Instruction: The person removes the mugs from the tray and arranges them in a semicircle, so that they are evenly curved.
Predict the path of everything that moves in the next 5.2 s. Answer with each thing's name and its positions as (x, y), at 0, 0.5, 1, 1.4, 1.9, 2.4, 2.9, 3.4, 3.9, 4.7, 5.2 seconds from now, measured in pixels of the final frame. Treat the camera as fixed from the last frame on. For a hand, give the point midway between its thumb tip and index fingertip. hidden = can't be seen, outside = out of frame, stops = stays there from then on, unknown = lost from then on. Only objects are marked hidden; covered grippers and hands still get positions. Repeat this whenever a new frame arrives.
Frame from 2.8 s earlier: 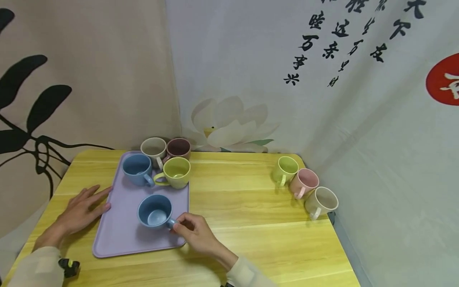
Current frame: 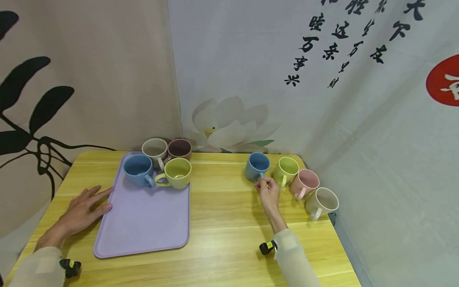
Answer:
blue mug: (257, 167) (263, 165) stops
right hand: (257, 179) (260, 177) (262, 175) (262, 174) (261, 174) (261, 175) (261, 175) (256, 176) (222, 180) (169, 197) (156, 194)

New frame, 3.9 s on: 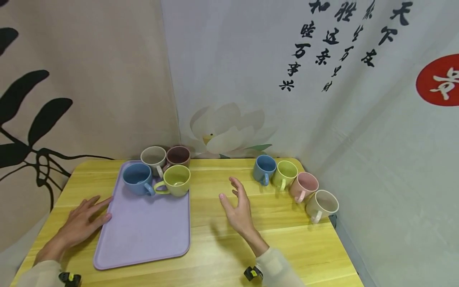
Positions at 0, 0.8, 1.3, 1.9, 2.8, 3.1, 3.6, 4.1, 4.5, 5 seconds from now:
yellow-green mug: (177, 180) (177, 180) (177, 180) (177, 180) (177, 180) (177, 181) (177, 183) (177, 185) (177, 187) (200, 178)
right hand: (221, 185) (168, 203) (155, 201) (150, 196) (147, 198) (152, 200) (166, 201) (173, 203) (179, 204) (200, 196)

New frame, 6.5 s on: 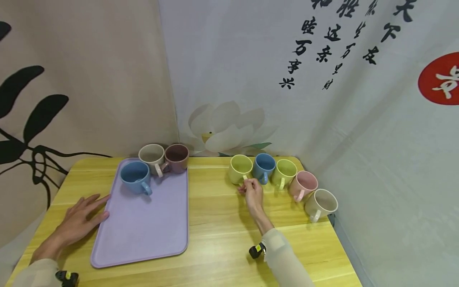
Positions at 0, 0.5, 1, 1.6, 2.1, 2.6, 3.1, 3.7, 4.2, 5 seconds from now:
right hand: (241, 181) (244, 181) (245, 181) (245, 182) (245, 183) (247, 182) (225, 179) (187, 183) (162, 190) (141, 193)

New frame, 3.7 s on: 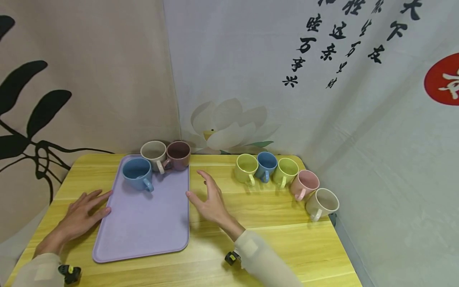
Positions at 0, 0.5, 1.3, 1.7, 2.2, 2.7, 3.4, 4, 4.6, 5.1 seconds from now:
blue mug: (138, 173) (138, 173) (138, 173) (138, 175) (142, 182) (148, 186) (174, 179) (200, 176) (218, 176) (225, 176)
right hand: (189, 180) (164, 187) (143, 190) (141, 192) (147, 198) (156, 203) (182, 196) (205, 192) (220, 191) (226, 191)

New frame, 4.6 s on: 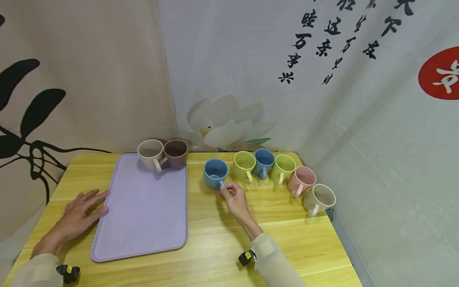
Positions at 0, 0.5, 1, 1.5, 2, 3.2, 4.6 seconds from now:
blue mug: (216, 174) (222, 174) (225, 174) stops
right hand: (217, 189) (224, 188) (227, 188) (228, 188) (233, 184) (169, 177) (155, 169)

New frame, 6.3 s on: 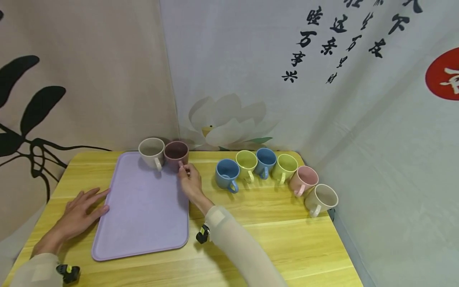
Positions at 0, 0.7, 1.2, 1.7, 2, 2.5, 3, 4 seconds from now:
dark mauve mug: (176, 155) (178, 159) (183, 167) (194, 177) (204, 182) (213, 191) (217, 192) (217, 192)
right hand: (176, 168) (182, 175) (190, 182) (205, 192) (214, 197) (224, 203) (227, 204) (228, 199)

